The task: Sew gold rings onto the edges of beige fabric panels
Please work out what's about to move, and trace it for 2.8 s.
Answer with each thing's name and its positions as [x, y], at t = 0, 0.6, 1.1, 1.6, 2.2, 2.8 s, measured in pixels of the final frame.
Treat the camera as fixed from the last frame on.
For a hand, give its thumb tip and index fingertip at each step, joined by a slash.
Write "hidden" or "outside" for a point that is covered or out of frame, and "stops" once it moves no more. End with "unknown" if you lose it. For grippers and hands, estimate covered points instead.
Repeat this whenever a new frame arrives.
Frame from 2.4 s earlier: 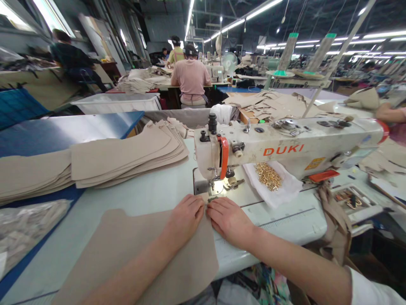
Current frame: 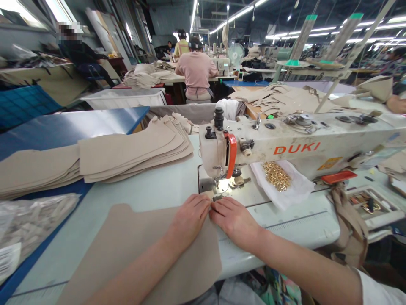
beige fabric panel: [149, 252] [164, 227] [166, 221] [165, 225] [164, 228] [166, 222]
left hand: [209, 204]/[214, 207] [217, 188]/[220, 192] [217, 184]/[220, 188] [217, 184]/[220, 188] [215, 194]/[220, 187] [215, 197]/[219, 188]
right hand: [212, 220]/[211, 217] [219, 203]/[218, 199] [219, 198]/[218, 197] [219, 199]/[218, 196] stops

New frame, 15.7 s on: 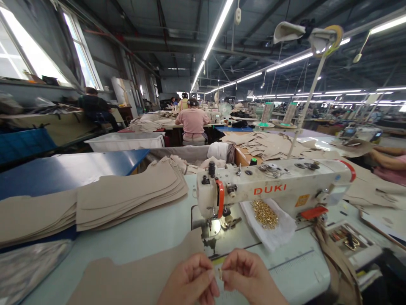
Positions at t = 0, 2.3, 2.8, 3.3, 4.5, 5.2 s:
beige fabric panel: [136, 282] [136, 282] [136, 282] [136, 282] [146, 291] [148, 291]
gold ring with beige fabric tab: [219, 273] [214, 285] [214, 283] [212, 289] [208, 244] [209, 242]
right hand: [220, 275]/[223, 273] [217, 290]/[219, 289] [217, 288]/[217, 298] [223, 295]/[217, 300] [211, 248]/[209, 250] [214, 244]/[209, 247]

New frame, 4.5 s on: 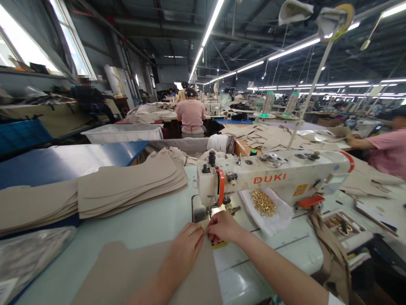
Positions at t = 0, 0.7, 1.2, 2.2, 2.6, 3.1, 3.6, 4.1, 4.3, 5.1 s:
right hand: [211, 234]/[209, 235] [213, 231]/[208, 233] [212, 237]/[212, 239] [212, 259]/[214, 258] [209, 261]/[209, 258] [208, 259]/[208, 258] [208, 256]/[207, 253] [209, 249]/[208, 245] stops

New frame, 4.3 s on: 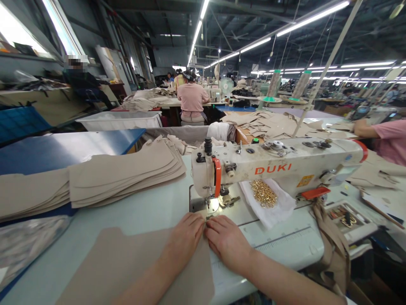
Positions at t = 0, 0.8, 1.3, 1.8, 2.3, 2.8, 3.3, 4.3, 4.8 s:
beige fabric panel: [143, 264] [142, 267] [142, 267] [142, 267] [147, 260] [157, 240] stops
gold ring with beige fabric tab: [206, 219] [206, 220] [206, 220] [206, 219] [207, 215] [209, 205] stops
left hand: [204, 222]/[206, 228] [202, 223]/[205, 229] [202, 222]/[205, 228] [202, 223]/[206, 229] [203, 222]/[209, 221] [207, 208]/[212, 210] [206, 206]/[212, 210] unknown
right hand: [205, 238]/[204, 236] [205, 238]/[204, 237] [206, 238]/[205, 237] [206, 239]/[205, 236] [207, 232]/[207, 231] [210, 217]/[210, 218] [210, 215]/[210, 218] [208, 225]/[209, 224] [207, 225]/[209, 223]

